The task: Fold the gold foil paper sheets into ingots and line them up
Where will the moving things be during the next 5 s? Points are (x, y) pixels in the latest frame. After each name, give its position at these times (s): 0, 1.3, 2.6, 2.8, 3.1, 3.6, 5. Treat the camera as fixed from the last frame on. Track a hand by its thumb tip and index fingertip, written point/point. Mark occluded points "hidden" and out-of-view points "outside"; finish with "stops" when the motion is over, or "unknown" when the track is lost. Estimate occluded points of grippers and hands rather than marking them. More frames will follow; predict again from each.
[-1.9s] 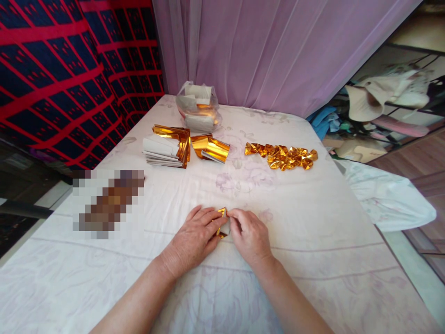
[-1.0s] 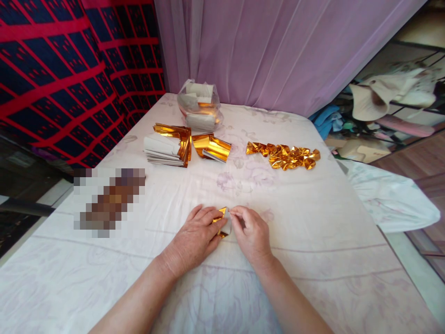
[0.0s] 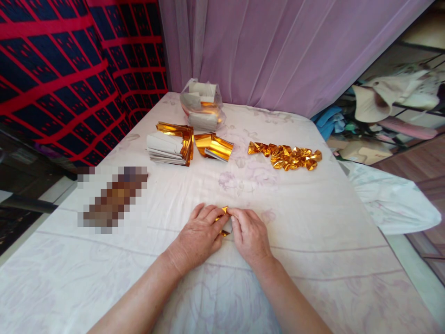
left hand: (220, 232)/(231, 218) (221, 231)/(231, 218) (220, 232)/(223, 220) (220, 228)/(223, 219) (221, 225)/(221, 223) (221, 232)/(223, 224) (222, 221)/(220, 219)
right hand: (234, 217)/(227, 211) (243, 222)/(229, 215) (246, 228)/(237, 217) (246, 225)/(241, 216) (245, 223)/(241, 221) (244, 223)/(239, 226) (237, 227)/(232, 222)

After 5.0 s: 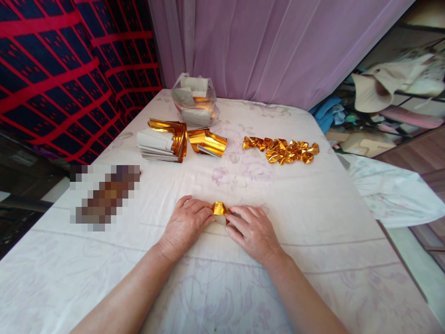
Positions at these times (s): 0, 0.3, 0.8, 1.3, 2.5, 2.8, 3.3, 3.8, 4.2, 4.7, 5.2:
gold foil paper sheet: (220, 212) (219, 211) (219, 210) (219, 210) (219, 210) (219, 210) (217, 208) (211, 208) (213, 205) (218, 206) (219, 208)
left hand: (214, 216)/(212, 214) (214, 222)/(212, 216) (212, 218)/(213, 218) (212, 214)/(213, 214) (210, 214)/(217, 208) (211, 210)/(215, 207) (208, 208)/(208, 207) (205, 206)/(206, 204) (204, 206)/(206, 202) (204, 207)/(214, 204) (203, 208)/(214, 206)
right hand: (229, 223)/(224, 218) (231, 220)/(222, 218) (231, 219)/(222, 218) (231, 212)/(223, 212) (227, 208)/(227, 211) (226, 207)/(227, 211) (227, 205)/(223, 206) (215, 201)/(218, 203) (215, 200)/(219, 201) (229, 207)/(230, 209) (232, 212)/(226, 206)

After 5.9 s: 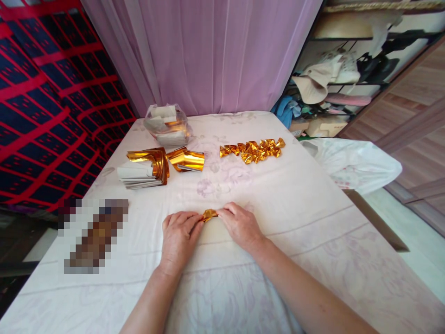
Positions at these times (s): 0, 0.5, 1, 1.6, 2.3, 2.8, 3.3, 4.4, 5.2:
gold foil paper sheet: (209, 215) (218, 213) (218, 214) (217, 214) (215, 216) (217, 216) (214, 216) (243, 159) (239, 160)
left hand: (201, 222)/(203, 218) (204, 218)/(207, 214) (207, 213)/(209, 210) (209, 216)/(212, 213) (207, 215)/(211, 208) (208, 216)/(206, 219) (206, 214)/(206, 219) (186, 201)/(187, 204) (184, 200)/(186, 204)
right hand: (220, 215)/(217, 216) (226, 214)/(224, 217) (229, 214)/(224, 215) (228, 214)/(222, 216) (227, 217)/(221, 219) (227, 214)/(228, 223) (225, 217)/(228, 226) (243, 165)/(243, 168) (215, 174)/(214, 173)

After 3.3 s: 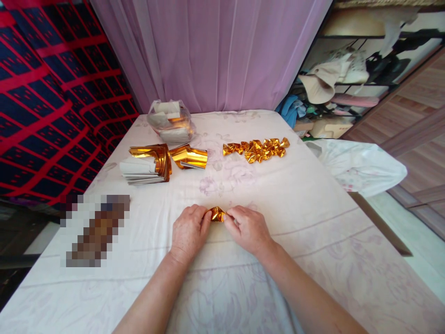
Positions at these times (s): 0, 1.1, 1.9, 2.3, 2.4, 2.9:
gold foil paper sheet: (218, 214) (247, 158) (243, 158) stops
left hand: (209, 212)/(208, 217) (189, 199)/(189, 201) stops
right hand: (228, 215)/(230, 225) (247, 164)/(246, 167) (218, 172)/(217, 171) (205, 171)/(202, 173) stops

